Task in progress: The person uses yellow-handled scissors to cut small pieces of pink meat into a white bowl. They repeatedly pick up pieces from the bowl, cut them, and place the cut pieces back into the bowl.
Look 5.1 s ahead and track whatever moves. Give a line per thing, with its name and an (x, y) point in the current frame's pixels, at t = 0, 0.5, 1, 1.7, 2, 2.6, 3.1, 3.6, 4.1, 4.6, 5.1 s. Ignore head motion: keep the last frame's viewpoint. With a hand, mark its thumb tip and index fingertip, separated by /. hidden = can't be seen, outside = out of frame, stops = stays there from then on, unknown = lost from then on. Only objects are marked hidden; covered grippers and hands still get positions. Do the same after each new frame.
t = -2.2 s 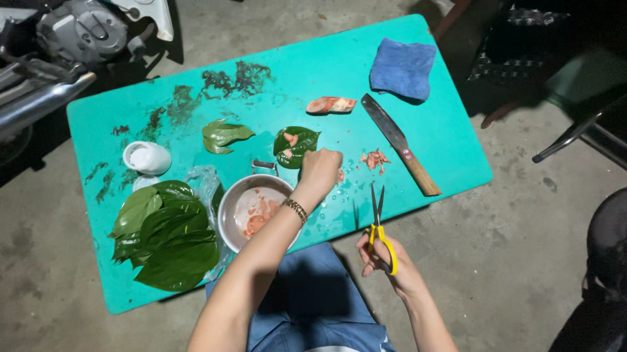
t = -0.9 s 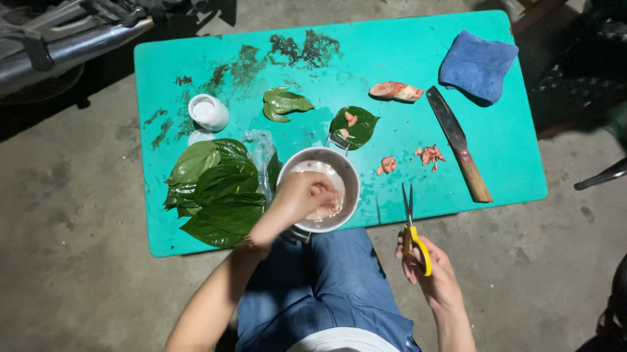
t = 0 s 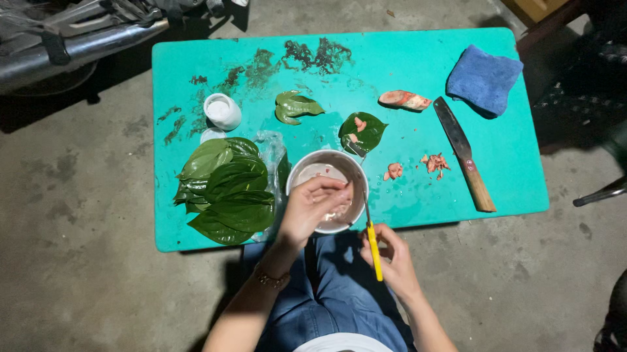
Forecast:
yellow-handled scissors: (370, 228) (396, 212) (426, 205) (427, 201) (429, 195) (425, 194) (436, 190) (450, 186) (471, 175) (464, 174) (469, 176)
small pink slice: (349, 185) (393, 184) (419, 180) (412, 176) (418, 182) (421, 177) (421, 167) (425, 175) (427, 180) (430, 186) (427, 187)
left hand: (343, 196)/(345, 188) (389, 189)/(389, 184) (419, 180)/(416, 177) (411, 178)/(410, 175) (416, 185)/(414, 182) (417, 179)/(415, 176) (421, 168)/(424, 161) (417, 172)/(420, 167) (412, 173)/(415, 169) (432, 188)/(432, 178) (389, 166)/(392, 164)
right hand: (362, 251)/(365, 241) (384, 235)/(395, 236) (419, 220)/(430, 232) (422, 212)/(436, 227) (420, 208)/(431, 217) (415, 208)/(428, 216) (435, 198)/(422, 207) (430, 199)/(430, 194) (439, 188)/(446, 178) (437, 190)/(442, 179) (441, 191)/(445, 184)

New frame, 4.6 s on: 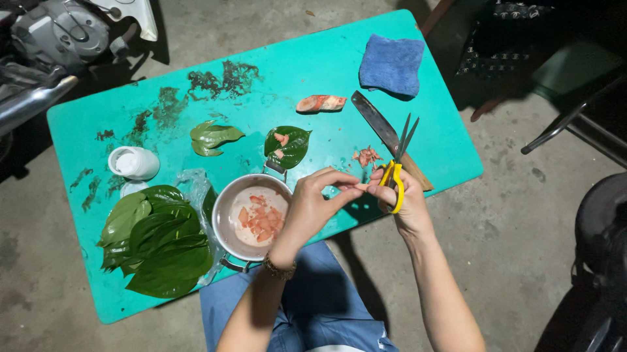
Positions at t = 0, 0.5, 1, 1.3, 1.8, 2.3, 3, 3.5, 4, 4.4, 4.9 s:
yellow-handled scissors: (395, 165) (398, 168) (385, 176) (383, 179) (368, 197) (371, 202) (355, 228) (354, 221) (355, 220) (354, 219) (358, 223)
small pink slice: (361, 186) (362, 186) (353, 195) (352, 198) (341, 218) (342, 198) (344, 190) (352, 192) stops
left hand: (356, 190)/(355, 179) (312, 176)/(317, 172) (273, 220)/(273, 202) (271, 206)/(278, 198) (334, 217)/(336, 211) (336, 205)/(336, 199) (334, 198)/(335, 190) (341, 201)/(340, 194) stops
right hand: (372, 187)/(376, 175) (374, 188)/(380, 179) (362, 195)/(368, 187) (362, 200)/(366, 189) (350, 218)/(353, 204) (363, 214)/(351, 212) (351, 248)/(346, 243) (348, 241)/(346, 237) (351, 240)/(352, 241) (355, 242)/(343, 236) (360, 246)/(352, 242)

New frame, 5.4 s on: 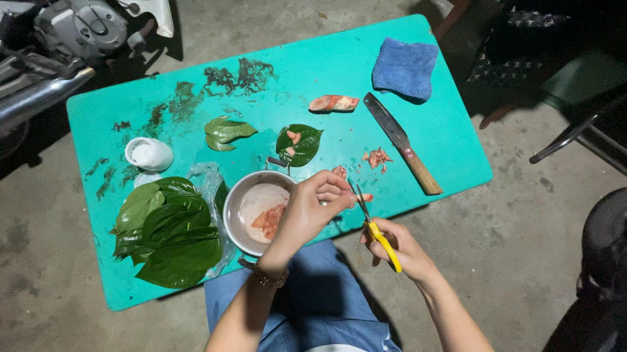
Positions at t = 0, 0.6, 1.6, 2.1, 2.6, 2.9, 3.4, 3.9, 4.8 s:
yellow-handled scissors: (370, 224) (371, 222) (371, 213) (393, 211) (393, 225) (386, 228) (384, 232) (364, 236) (358, 223)
small pink slice: (365, 198) (363, 196) (351, 186) hidden hidden hidden hidden hidden hidden
small pink slice: hidden hidden hidden hidden hidden hidden hidden (283, 205) (348, 199)
left hand: (353, 199)/(346, 190) (352, 197)/(345, 190) (340, 190)/(341, 182) (350, 174)/(347, 172) (328, 167)/(330, 160) (271, 204)/(276, 202) (269, 214)/(271, 212) (281, 211)/(281, 196) (343, 201)/(340, 191)
right hand: (371, 248)/(365, 244) (370, 244)/(374, 246) (367, 235)/(360, 229) (391, 225)/(379, 227) (388, 237)/(378, 240) (381, 239)/(371, 245) (379, 243)/(370, 248) (361, 257)/(353, 252) (355, 240)/(348, 238)

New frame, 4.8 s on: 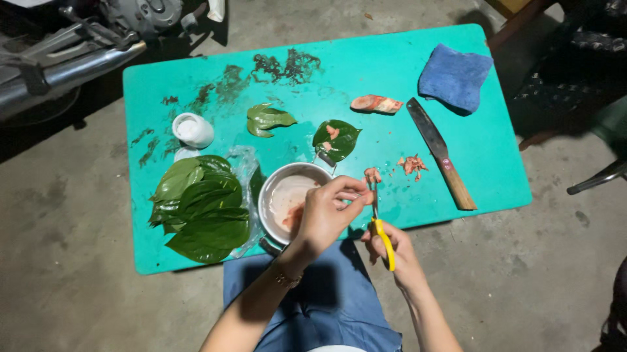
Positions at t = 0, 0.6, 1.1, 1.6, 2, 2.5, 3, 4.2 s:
yellow-handled scissors: (377, 223) (410, 199) (414, 201) (390, 211) (386, 209) (387, 209) (387, 210) (391, 215)
small pink slice: (371, 197) (406, 172) (398, 171) (391, 181) (387, 182) (387, 182) (387, 182) (391, 191)
left hand: (367, 198)/(365, 188) (407, 171)/(403, 167) (390, 169)/(390, 166) (382, 184)/(381, 179) (379, 188)/(376, 184) (379, 189)/(375, 186) (378, 189)/(373, 187) (381, 193)/(383, 186)
right hand: (372, 238)/(365, 237) (411, 209)/(409, 223) (417, 211)/(396, 216) (380, 228)/(377, 223) (378, 223)/(372, 223) (387, 223)/(376, 226) (387, 226)/(378, 228) (393, 234)/(379, 232)

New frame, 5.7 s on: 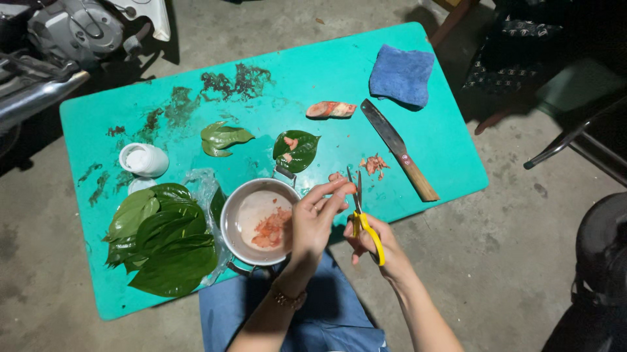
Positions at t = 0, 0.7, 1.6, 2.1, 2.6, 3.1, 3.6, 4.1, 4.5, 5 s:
right hand: (361, 235)/(347, 232) (356, 231)/(339, 212) (360, 232)/(349, 233) (358, 238)/(345, 232) (366, 242)/(354, 235) (362, 241)/(356, 239) (364, 241)/(361, 241) (360, 238)/(347, 234) (358, 237)/(347, 233) (360, 242)/(352, 239)

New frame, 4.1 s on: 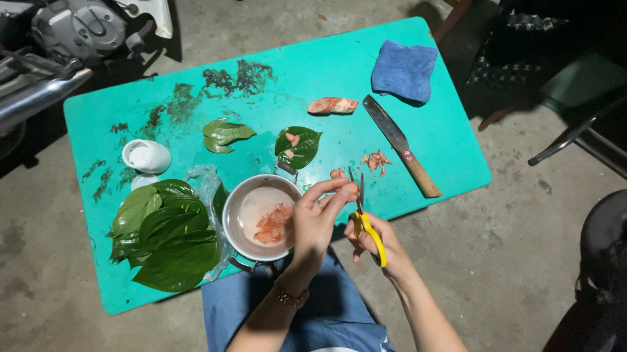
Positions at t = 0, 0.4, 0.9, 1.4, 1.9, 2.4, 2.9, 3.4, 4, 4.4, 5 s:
right hand: (361, 235)/(349, 232) (360, 235)/(348, 230) (361, 240)/(354, 237) (362, 236)/(357, 235) (368, 245)/(355, 237) (369, 249)/(358, 241) (365, 246)/(361, 243) (367, 251)/(356, 238) (367, 239)/(352, 238) (366, 243)/(356, 238) (368, 239)/(361, 237)

